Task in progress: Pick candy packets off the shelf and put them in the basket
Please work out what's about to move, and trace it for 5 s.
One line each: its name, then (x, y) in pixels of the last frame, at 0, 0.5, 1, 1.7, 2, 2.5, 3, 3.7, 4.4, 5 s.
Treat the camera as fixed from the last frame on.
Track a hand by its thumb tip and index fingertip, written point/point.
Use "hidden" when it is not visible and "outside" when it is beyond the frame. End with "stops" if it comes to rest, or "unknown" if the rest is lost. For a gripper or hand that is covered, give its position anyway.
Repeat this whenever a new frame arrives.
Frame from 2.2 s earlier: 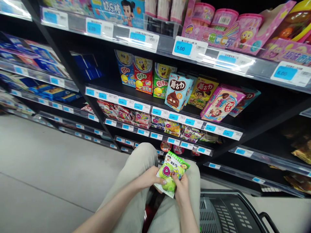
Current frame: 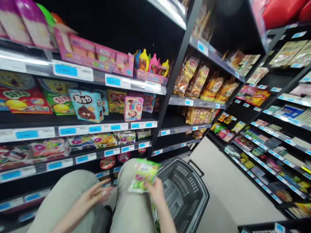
green candy packet: (144, 176) (165, 208) (153, 192) hidden hidden hidden hidden hidden hidden hidden
purple grape candy packet: (126, 137) (126, 137) (126, 137) (124, 136) (118, 149) (104, 169) (103, 182) (101, 172) (104, 177) (102, 178)
left hand: (107, 189)/(112, 180) (113, 191)/(117, 187) (115, 192)/(120, 188) (111, 192)/(116, 187) (98, 180)/(103, 167) (97, 178)/(102, 172) (98, 179)/(104, 171) (93, 176)/(91, 169) (94, 180)/(94, 173) (93, 180)/(92, 175)
right hand: (144, 184)/(145, 177) (167, 213)/(169, 216) unknown

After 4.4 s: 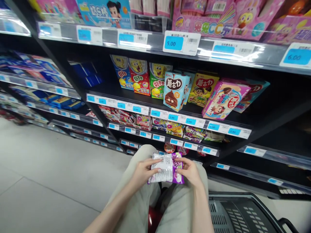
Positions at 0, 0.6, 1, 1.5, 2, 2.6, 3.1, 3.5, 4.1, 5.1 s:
purple grape candy packet: (167, 168) (165, 168) (166, 169) (167, 171) (170, 169) (166, 167) (165, 170) (166, 170) (167, 170) (169, 181)
left hand: (161, 169)/(161, 160) (160, 168)/(160, 160) (158, 169)/(161, 161) (157, 168)/(160, 165) (156, 170)/(161, 166) (157, 169)/(159, 159) (156, 166)/(155, 168) (156, 166)/(152, 169) (156, 164)/(150, 169) (158, 189)/(160, 181)
right hand: (175, 171)/(175, 161) (171, 170)/(172, 161) (173, 164)/(172, 165) (174, 166)/(174, 167) (178, 164)/(178, 166) (173, 164)/(174, 166) (173, 168)/(174, 169) (174, 165)/(178, 168) (176, 164)/(180, 170) (177, 167)/(177, 159)

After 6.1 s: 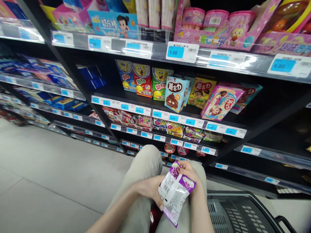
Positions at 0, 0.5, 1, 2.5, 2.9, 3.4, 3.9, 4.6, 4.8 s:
purple grape candy packet: (176, 192) (173, 195) (165, 207) (175, 168) (176, 167) (175, 164) (172, 168) (171, 164) (172, 167)
left hand: (162, 218)/(177, 190) (155, 214)/(174, 197) unknown
right hand: (177, 170)/(175, 169) (177, 171)/(176, 170) (177, 190)/(174, 187) (177, 159)/(179, 157) (180, 157)/(182, 156) (176, 160)/(177, 156) (175, 162)/(174, 158) (175, 172)/(174, 167) (175, 178)/(175, 176)

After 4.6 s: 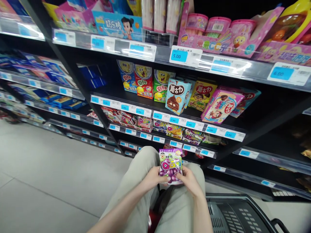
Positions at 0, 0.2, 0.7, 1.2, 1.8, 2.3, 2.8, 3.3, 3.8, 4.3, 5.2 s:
purple grape candy packet: (171, 166) (171, 169) (171, 170) (173, 173) (171, 174) (174, 166) (173, 165) (172, 167) (172, 169) (174, 171) (174, 172)
left hand: (171, 179)/(171, 174) (172, 182)/(171, 177) (170, 172)/(171, 174) (171, 176)/(170, 177) (170, 174)/(169, 172) (171, 174)/(170, 172) (171, 174)/(170, 171) (173, 177)/(170, 175) (169, 169)/(169, 168) (171, 174)/(169, 170) (173, 181)/(172, 173)
right hand: (175, 175)/(174, 170) (174, 181)/(174, 178) (176, 176)/(172, 173) (174, 174)/(171, 172) (173, 174)/(171, 171) (175, 171)/(174, 166) (172, 175)/(173, 173) (171, 178)/(173, 174) (171, 179)/(171, 173) (171, 177)/(170, 171) (175, 174)/(172, 167)

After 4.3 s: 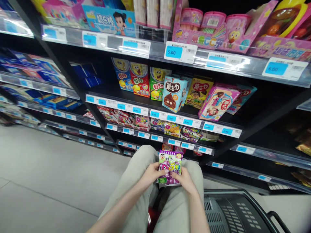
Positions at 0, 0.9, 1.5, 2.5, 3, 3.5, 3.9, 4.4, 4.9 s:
purple grape candy packet: (170, 168) (170, 169) (170, 168) outside (219, 230) (219, 230) hidden hidden hidden
green cardboard display box with candy packet: (210, 137) (210, 137) (210, 137) (210, 137) (210, 137) (210, 137) (212, 137) (214, 146) (205, 182)
left hand: (169, 171)/(168, 168) (171, 179)/(170, 171) (170, 173)/(170, 169) (174, 178)/(172, 178) (174, 183)/(173, 181) (172, 184)/(173, 182) (170, 185)/(173, 183) (169, 184)/(172, 182) (192, 176)/(189, 169)
right hand: (169, 175)/(168, 168) (173, 172)/(171, 165) (173, 174)/(172, 163) outside (220, 220)/(220, 224) (196, 137)/(199, 133) (210, 142)/(207, 139) (220, 158)/(218, 160) (202, 221)/(197, 219)

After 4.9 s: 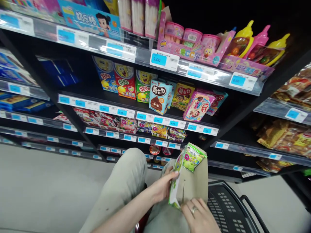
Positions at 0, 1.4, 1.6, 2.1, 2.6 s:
green cardboard display box with candy packet: (190, 176) (178, 171) stops
left hand: (178, 172)/(176, 167) (166, 159)/(178, 164) stops
right hand: (187, 211)/(183, 210) (197, 189)/(190, 177) (199, 190)/(190, 177) (200, 191)/(191, 178) (199, 192)/(190, 181)

